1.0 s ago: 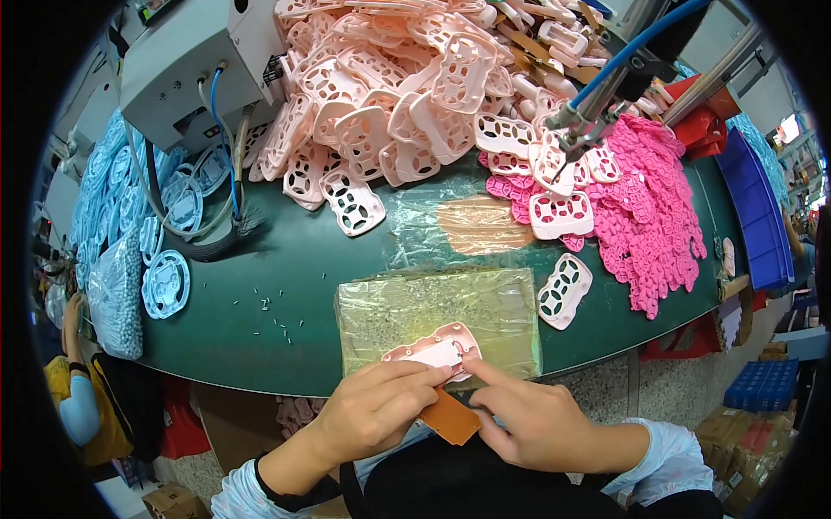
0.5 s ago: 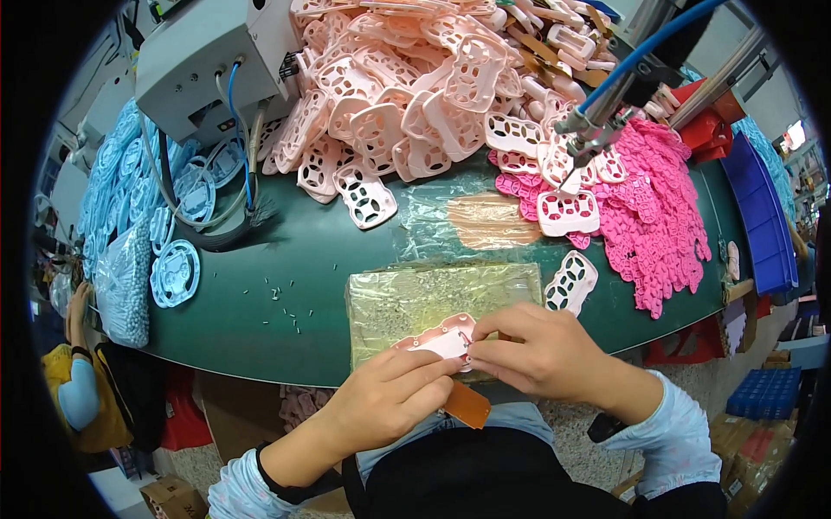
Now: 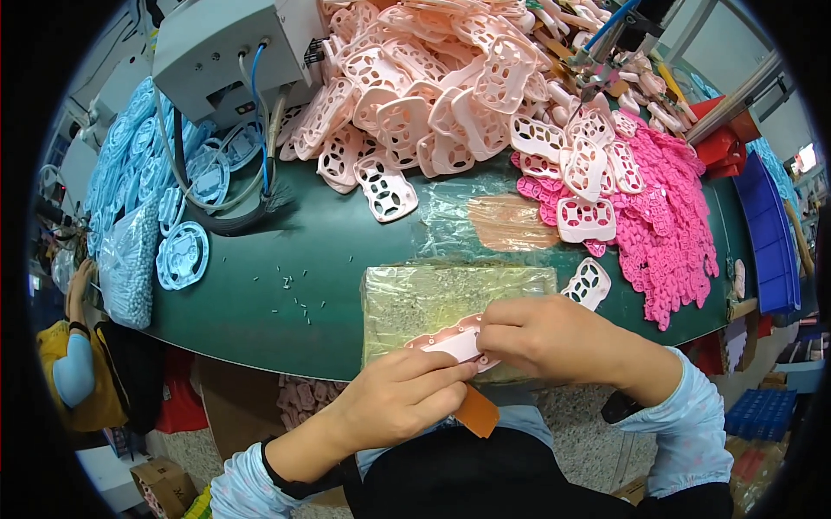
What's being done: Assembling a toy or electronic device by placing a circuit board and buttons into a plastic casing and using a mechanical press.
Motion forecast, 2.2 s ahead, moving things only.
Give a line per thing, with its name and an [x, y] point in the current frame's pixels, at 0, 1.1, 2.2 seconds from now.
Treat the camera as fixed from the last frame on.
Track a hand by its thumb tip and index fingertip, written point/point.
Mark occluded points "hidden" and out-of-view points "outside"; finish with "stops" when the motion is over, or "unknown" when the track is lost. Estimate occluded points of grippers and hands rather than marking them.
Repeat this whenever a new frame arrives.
green circuit board with brown back: [475, 410] [456, 347] [451, 346]
left hand: [449, 399]/[456, 392] [442, 392]/[439, 353] [439, 391]/[437, 353]
right hand: [497, 361]/[493, 347] [486, 360]/[473, 338] [482, 363]/[470, 336]

